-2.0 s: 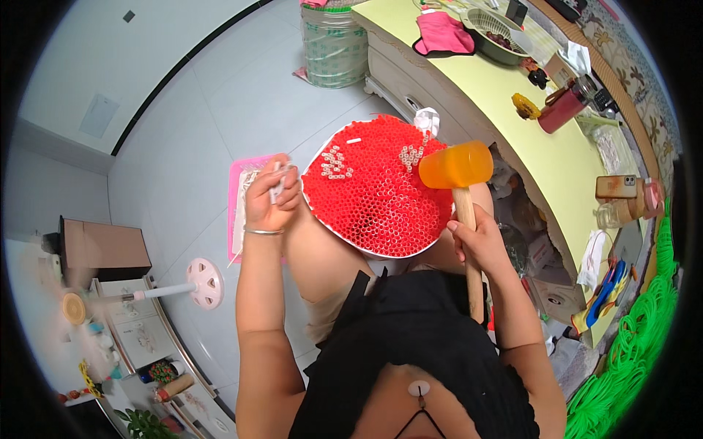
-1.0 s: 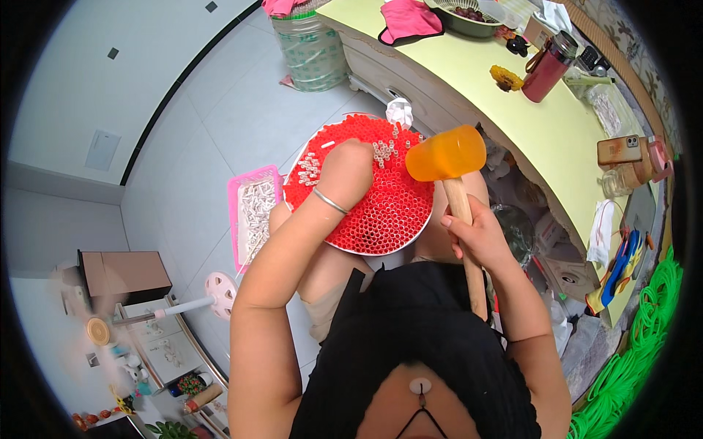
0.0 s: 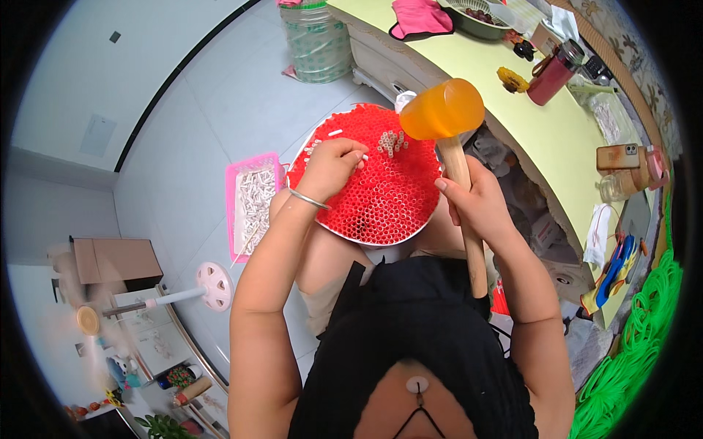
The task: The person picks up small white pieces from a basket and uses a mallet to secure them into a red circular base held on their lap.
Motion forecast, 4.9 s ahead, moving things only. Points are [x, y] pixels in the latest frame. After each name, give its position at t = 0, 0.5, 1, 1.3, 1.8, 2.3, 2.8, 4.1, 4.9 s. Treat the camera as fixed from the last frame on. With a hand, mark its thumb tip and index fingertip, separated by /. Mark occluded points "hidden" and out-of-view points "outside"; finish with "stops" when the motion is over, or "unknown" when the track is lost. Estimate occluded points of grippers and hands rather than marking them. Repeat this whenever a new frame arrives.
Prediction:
orange mallet with wooden handle: [450, 145] [470, 163] [453, 162] [433, 154] [438, 148] [449, 158] [449, 162] [446, 165] [421, 144]
handful of small white pieces: [362, 158] hidden hidden hidden hidden [365, 142] hidden [369, 151] [340, 168]
left hand: [361, 153]/[365, 153] [384, 150]/[379, 145] [385, 152]/[380, 145] [378, 149]/[378, 141] [384, 152]/[385, 145] [380, 144]/[379, 140] [387, 151]/[383, 143] [382, 150]/[380, 144] [355, 147]/[356, 141]
right hand: [440, 180]/[444, 177] [458, 191]/[459, 188] [441, 194]/[442, 188] [426, 189]/[431, 182] [427, 183]/[433, 176] [438, 192]/[441, 186] [438, 195]/[440, 190] [437, 196]/[439, 190] [414, 178]/[426, 164]

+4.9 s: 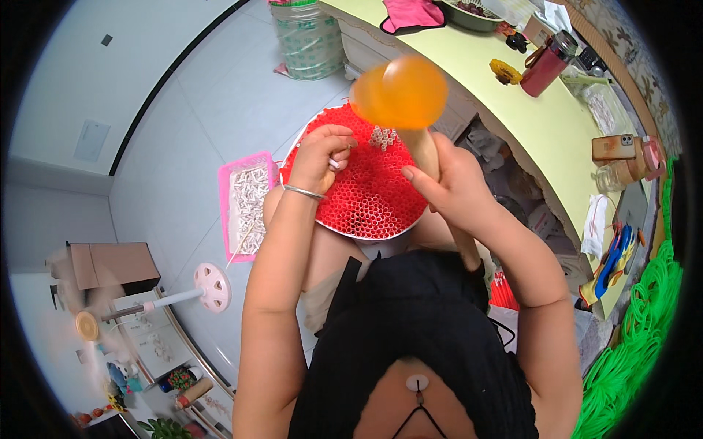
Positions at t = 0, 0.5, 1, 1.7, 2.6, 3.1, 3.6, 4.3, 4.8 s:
orange mallet with wooden handle: [415, 136] [444, 144] [455, 153] [434, 159] [437, 164] [438, 163] [438, 164] [439, 164] [435, 160]
handful of small white pieces: [334, 164] [359, 153] hidden hidden [369, 148] [370, 142] hidden hidden hidden
left hand: [348, 141]/[350, 136] [358, 142]/[355, 146] [371, 145]/[371, 142] [369, 140]/[366, 139] [372, 153]/[363, 144] [367, 147]/[362, 143] [370, 149]/[366, 148] [371, 143]/[367, 140] [375, 140]/[369, 139]
right hand: [409, 171]/[421, 156] [434, 178]/[437, 175] [443, 185]/[444, 179] [424, 194]/[427, 186] stops

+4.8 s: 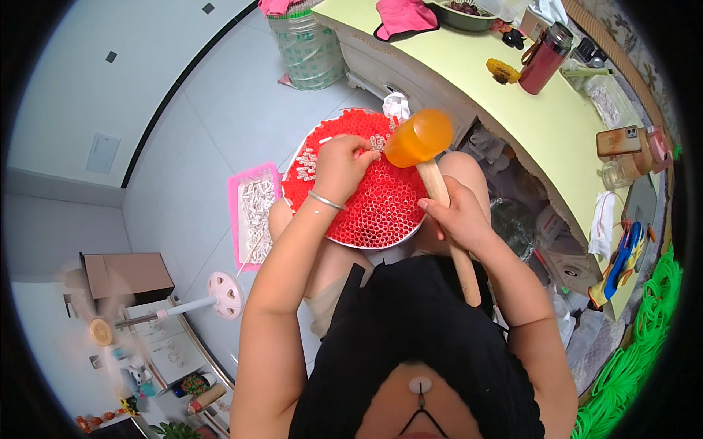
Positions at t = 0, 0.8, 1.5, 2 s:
left hand: [369, 150]/[363, 150] [312, 143]/[324, 144] [329, 138]/[327, 142] [361, 156]/[361, 152]

